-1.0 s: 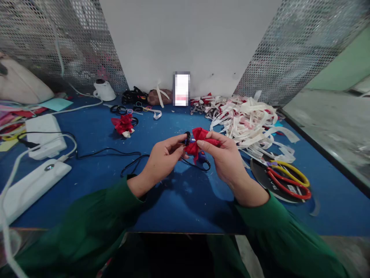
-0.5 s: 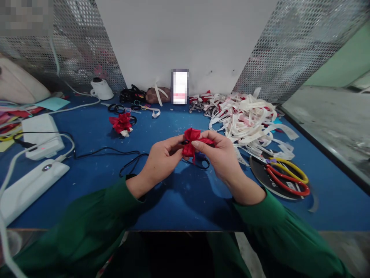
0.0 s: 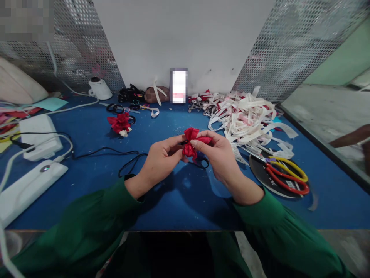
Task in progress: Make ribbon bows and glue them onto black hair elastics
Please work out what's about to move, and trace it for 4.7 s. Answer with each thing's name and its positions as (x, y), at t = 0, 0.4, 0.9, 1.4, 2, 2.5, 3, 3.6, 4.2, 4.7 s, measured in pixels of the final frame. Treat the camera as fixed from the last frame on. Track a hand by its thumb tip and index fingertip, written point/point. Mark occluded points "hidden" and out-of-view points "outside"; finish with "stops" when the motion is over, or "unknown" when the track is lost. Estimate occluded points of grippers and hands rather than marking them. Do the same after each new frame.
red ribbon bow on black elastic: (191, 144) (191, 144) (188, 144) (186, 145) (184, 145) (183, 145) (183, 145) (185, 144) (185, 140) (182, 138)
left hand: (189, 151)/(195, 136) (186, 147)/(193, 140) (190, 149)/(191, 144) (190, 147)/(190, 146) (191, 147)/(187, 151) (189, 148)/(185, 155) (187, 148)/(180, 157) (191, 145)/(188, 150) (185, 143)/(183, 145) (185, 140)/(181, 144)
right hand: (191, 141)/(195, 141) (191, 140)/(194, 143) (187, 145)/(192, 147) (191, 140)/(193, 145) (189, 142)/(192, 147) (189, 142)/(193, 148) (188, 143)/(192, 148) (192, 141)/(194, 146) (182, 153)/(183, 152) (188, 146)/(189, 141)

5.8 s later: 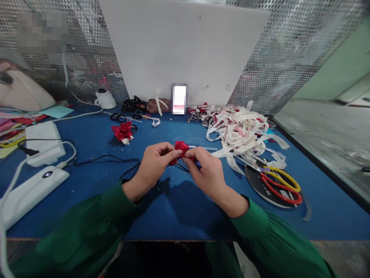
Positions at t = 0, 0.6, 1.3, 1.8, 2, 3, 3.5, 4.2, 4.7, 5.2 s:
red ribbon bow on black elastic: (181, 149) (183, 152) (187, 154) (188, 154) (189, 155) (189, 156) (189, 154) (187, 158) (186, 160) (185, 160)
left hand: (184, 151)/(177, 158) (187, 155)/(181, 160) (189, 154)/(184, 154) (190, 157)/(184, 154) (189, 155)/(185, 156) (189, 155)/(185, 160) (186, 151)/(182, 156) (189, 152)/(183, 163) (190, 156)/(184, 166) (190, 157)/(184, 167)
right hand: (186, 157)/(185, 160) (187, 152)/(191, 142) (191, 148)/(191, 155) (187, 152)/(189, 158) (188, 153)/(190, 158) (188, 152)/(192, 158) (196, 143)/(192, 155) (189, 151)/(191, 155) (187, 153)/(189, 157) (186, 153)/(189, 158)

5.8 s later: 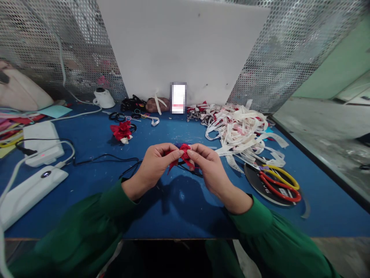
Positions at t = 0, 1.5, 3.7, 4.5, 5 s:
red ribbon bow on black elastic: (183, 154) (175, 145) (133, 129) stops
small bunch of black hair elastics: (117, 117) hidden (117, 118) (125, 115) (130, 114)
left hand: (185, 152)/(180, 159) (177, 143)/(173, 152) (118, 110)/(116, 112) unknown
right hand: (187, 151)/(187, 155) (193, 147)/(192, 146) (182, 179)/(183, 185) stops

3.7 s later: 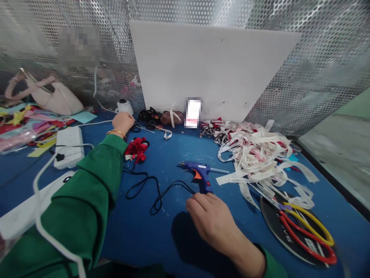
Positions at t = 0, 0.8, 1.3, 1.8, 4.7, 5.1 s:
small bunch of black hair elastics: (134, 127) (141, 125) (145, 124) hidden (209, 227) (209, 227)
large bunch of black hair elastics: (145, 116) (145, 116) (145, 116) hidden (132, 102) (208, 149)
right hand: (190, 206)/(190, 213) (191, 206)/(191, 214) (191, 207)/(191, 215) (218, 181)/(214, 182) (210, 185)/(208, 187) (235, 169)/(233, 171)

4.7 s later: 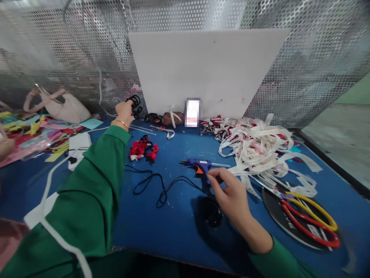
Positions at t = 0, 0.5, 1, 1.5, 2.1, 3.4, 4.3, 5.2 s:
large bunch of black hair elastics: (135, 106) (205, 141) (208, 201) stops
loose red ribbon bows: (215, 121) (215, 121) (215, 121) (215, 121) (215, 121) (215, 119) (214, 121) (204, 120)
left hand: (135, 103)/(133, 103) (201, 145)/(202, 144) (171, 154)/(172, 152) (150, 127)/(146, 132) (201, 202)/(201, 201) (212, 212)/(213, 203) (207, 205)/(213, 205) (208, 205)/(213, 207)
right hand: (211, 176)/(209, 179) (233, 161)/(232, 163) (227, 164)/(225, 166) (222, 167)/(219, 168) (223, 166)/(222, 168) (222, 119)/(221, 117) (216, 124)/(214, 122) (204, 122)/(205, 120)

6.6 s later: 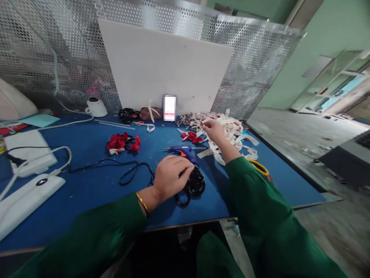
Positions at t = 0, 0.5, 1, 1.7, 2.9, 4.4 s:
blue hot glue gun: (184, 152) (184, 152) (184, 152) (193, 135) (202, 141) (204, 139)
single black hair elastic: hidden hidden hidden (183, 154) (170, 143) hidden
left hand: (192, 167)/(193, 170) (178, 143)/(177, 149) (193, 169)/(180, 172) (184, 150)/(183, 156) (181, 145)/(179, 140) unknown
right hand: (202, 128)/(202, 128) (198, 140)/(198, 139) (195, 143)/(199, 147) (190, 143)/(192, 142) (205, 141)/(196, 144) (206, 138)/(199, 138)

